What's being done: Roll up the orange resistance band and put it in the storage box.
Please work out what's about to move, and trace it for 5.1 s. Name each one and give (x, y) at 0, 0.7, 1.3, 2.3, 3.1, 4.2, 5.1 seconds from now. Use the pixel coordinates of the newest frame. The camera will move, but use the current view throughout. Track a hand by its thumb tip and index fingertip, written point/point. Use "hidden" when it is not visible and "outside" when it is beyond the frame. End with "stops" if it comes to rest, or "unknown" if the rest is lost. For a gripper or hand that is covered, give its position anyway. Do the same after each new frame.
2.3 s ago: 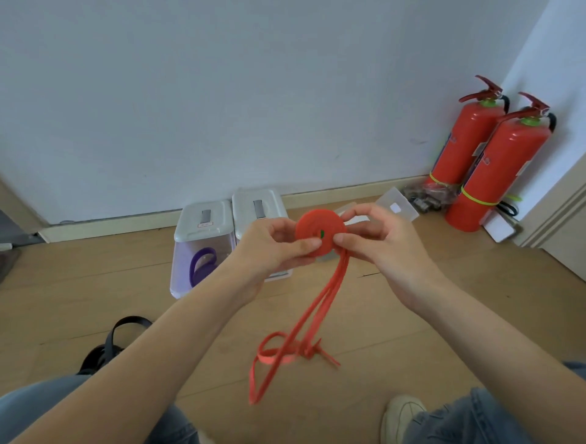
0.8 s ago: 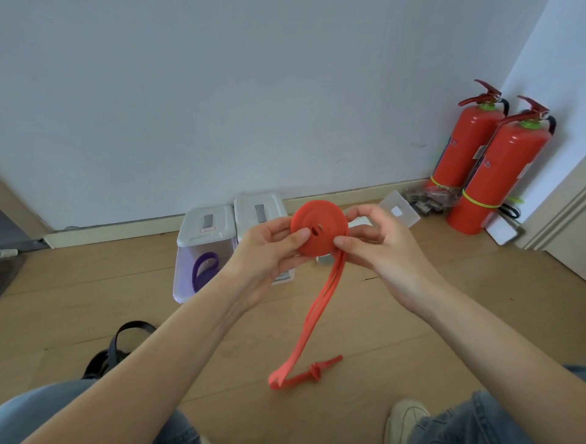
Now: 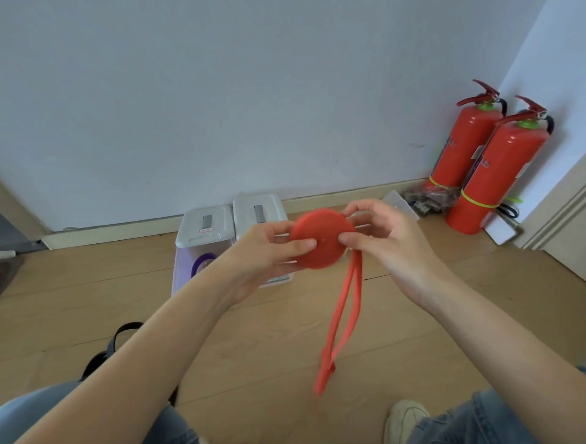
orange resistance band: (321, 238) (313, 216) (316, 255) (316, 262) (311, 254) (303, 238) (318, 271)
left hand: (317, 244)/(321, 230) (305, 223)/(310, 213) (315, 232)/(322, 225) (312, 228)/(319, 230) (309, 239)/(317, 229) (294, 208)/(305, 215) (317, 239)/(325, 249)
right hand: (336, 237)/(339, 219) (334, 229)/(342, 210) (331, 243)/(314, 216) (330, 239)/(325, 226) (330, 246)/(327, 223) (335, 231)/(338, 220) (330, 252)/(324, 231)

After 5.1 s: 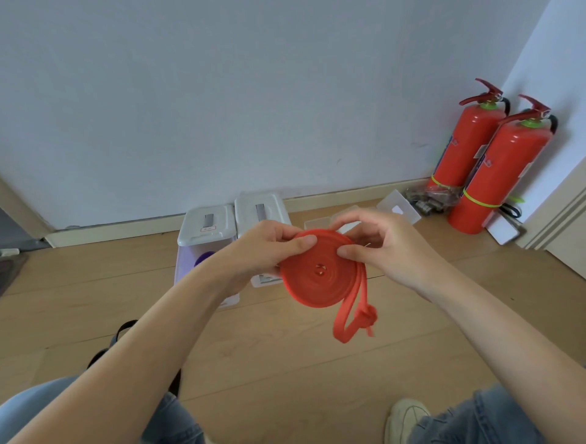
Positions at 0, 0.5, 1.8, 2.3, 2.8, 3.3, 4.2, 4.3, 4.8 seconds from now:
orange resistance band: (320, 269) (296, 235) (300, 272) (306, 240) (317, 238) (363, 229) (402, 221) (400, 223) (377, 220)
small clear box with white hinged lid: hidden hidden (335, 228) (335, 228) (335, 228) (335, 228) (335, 228) (333, 229) (329, 238)
left hand: (319, 237)/(326, 248) (284, 191)/(288, 220) (314, 224)/(315, 222) (293, 195)/(296, 197) (315, 203)/(319, 200) (355, 196)/(356, 193) (379, 232)/(380, 222) (377, 232)/(378, 226) (362, 215)/(351, 224)
right hand: (332, 251)/(325, 230) (332, 238)/(338, 229) (338, 272)/(334, 262) (327, 240)/(332, 221) (354, 204)/(345, 187) (371, 213)/(366, 208) (406, 218)/(407, 209) (402, 219)/(405, 209) (379, 215)/(382, 207)

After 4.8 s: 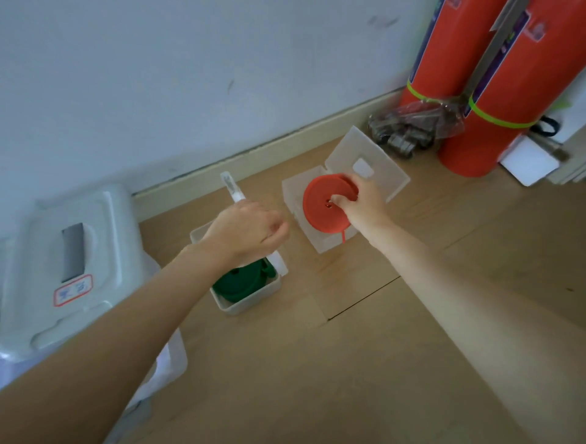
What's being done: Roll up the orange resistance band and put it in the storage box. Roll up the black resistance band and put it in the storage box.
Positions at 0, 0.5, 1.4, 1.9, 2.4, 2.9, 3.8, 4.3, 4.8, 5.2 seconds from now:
orange resistance band: (329, 203) (373, 235) (367, 236) (357, 237) (357, 237) (356, 236) (359, 241) stops
small clear box with clear hinged lid: (336, 190) (363, 211) (373, 215) (374, 218) (374, 217) (374, 216) (377, 195) stops
small clear box with white hinged lid: (240, 267) (246, 253) stops
left hand: (290, 218)/(276, 231) (311, 238)/(308, 238) (331, 286)/(346, 261) (335, 267)/(342, 249) (339, 252)/(350, 236) (337, 254)/(350, 239) outside outside outside outside
right hand: (331, 195)/(335, 174) (374, 227)/(372, 213) (367, 232)/(378, 219) (364, 234)/(358, 213) (383, 241)/(379, 231) (377, 244)/(377, 238) (344, 443)/(337, 439) outside outside outside

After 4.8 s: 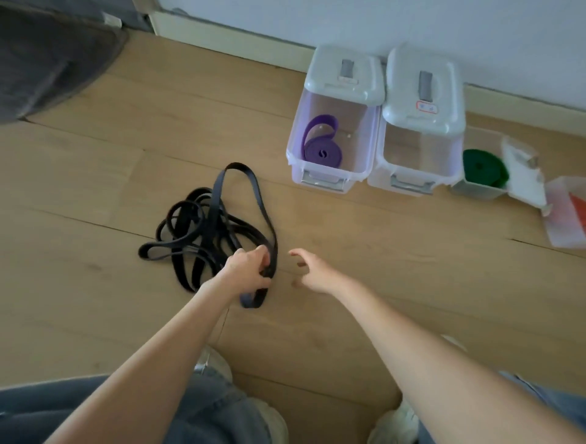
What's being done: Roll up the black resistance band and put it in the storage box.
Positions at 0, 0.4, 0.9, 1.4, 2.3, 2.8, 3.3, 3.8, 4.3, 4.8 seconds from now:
black resistance band: (212, 234) (265, 250) (314, 256) (364, 278) (379, 248) (381, 252) (387, 265) (389, 273) (387, 270) (371, 286)
left hand: (269, 278)/(266, 264) (241, 245)/(239, 231) (320, 289)/(315, 265) (470, 316)/(473, 212) unknown
right hand: (293, 279)/(287, 251) (324, 253)/(306, 265) (369, 246)/(365, 245) (499, 245)/(528, 265) outside outside outside outside outside outside

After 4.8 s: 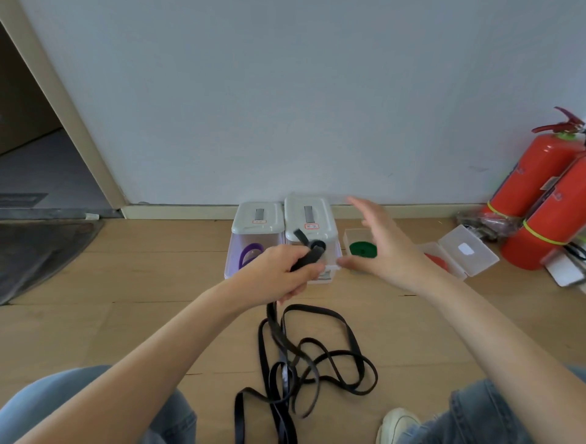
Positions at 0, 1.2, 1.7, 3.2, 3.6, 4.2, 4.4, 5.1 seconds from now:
black resistance band: (291, 352) (290, 347) (294, 348) (301, 350) (315, 323) (296, 346) (302, 350) (296, 352)
left hand: (324, 265)/(311, 279) (310, 252)/(302, 264) (322, 283)/(318, 287) (321, 257)/(319, 270) (313, 252)/(312, 259) (332, 245)/(329, 255) (322, 273)/(311, 274) (332, 272)/(331, 281)
right hand: (331, 260)/(337, 200) (327, 284)/(317, 242) (326, 257)/(317, 255) (322, 260)/(318, 254) (371, 201)/(364, 202) (322, 263)/(323, 258) (329, 254)/(328, 254) (336, 315)/(315, 283)

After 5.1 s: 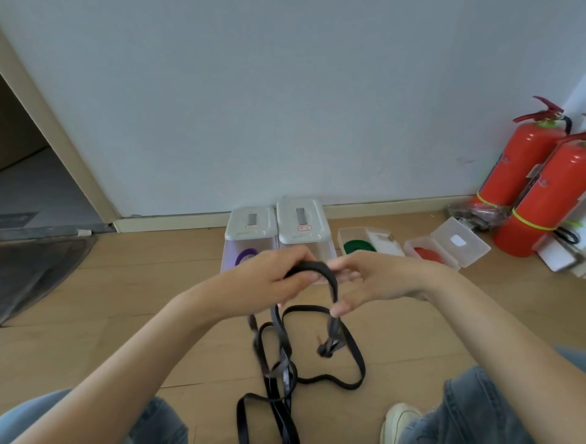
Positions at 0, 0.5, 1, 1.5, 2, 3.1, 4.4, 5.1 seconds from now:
black resistance band: (286, 352) (293, 361) (297, 336) (288, 354) (298, 344) (294, 353) (291, 348) (305, 356)
left hand: (318, 271)/(317, 280) (312, 280)/(309, 286) (310, 263)/(311, 266) (319, 251)/(322, 262) (291, 241)/(300, 257) (304, 248)/(308, 271) (293, 257)/(312, 255) (291, 264)/(298, 265)
right hand: (326, 313)/(305, 283) (315, 280)/(311, 275) (330, 237)/(321, 231) (308, 277)/(298, 243) (332, 275)/(330, 248) (310, 263)/(327, 244) (329, 259)/(329, 245) (323, 257)/(330, 255)

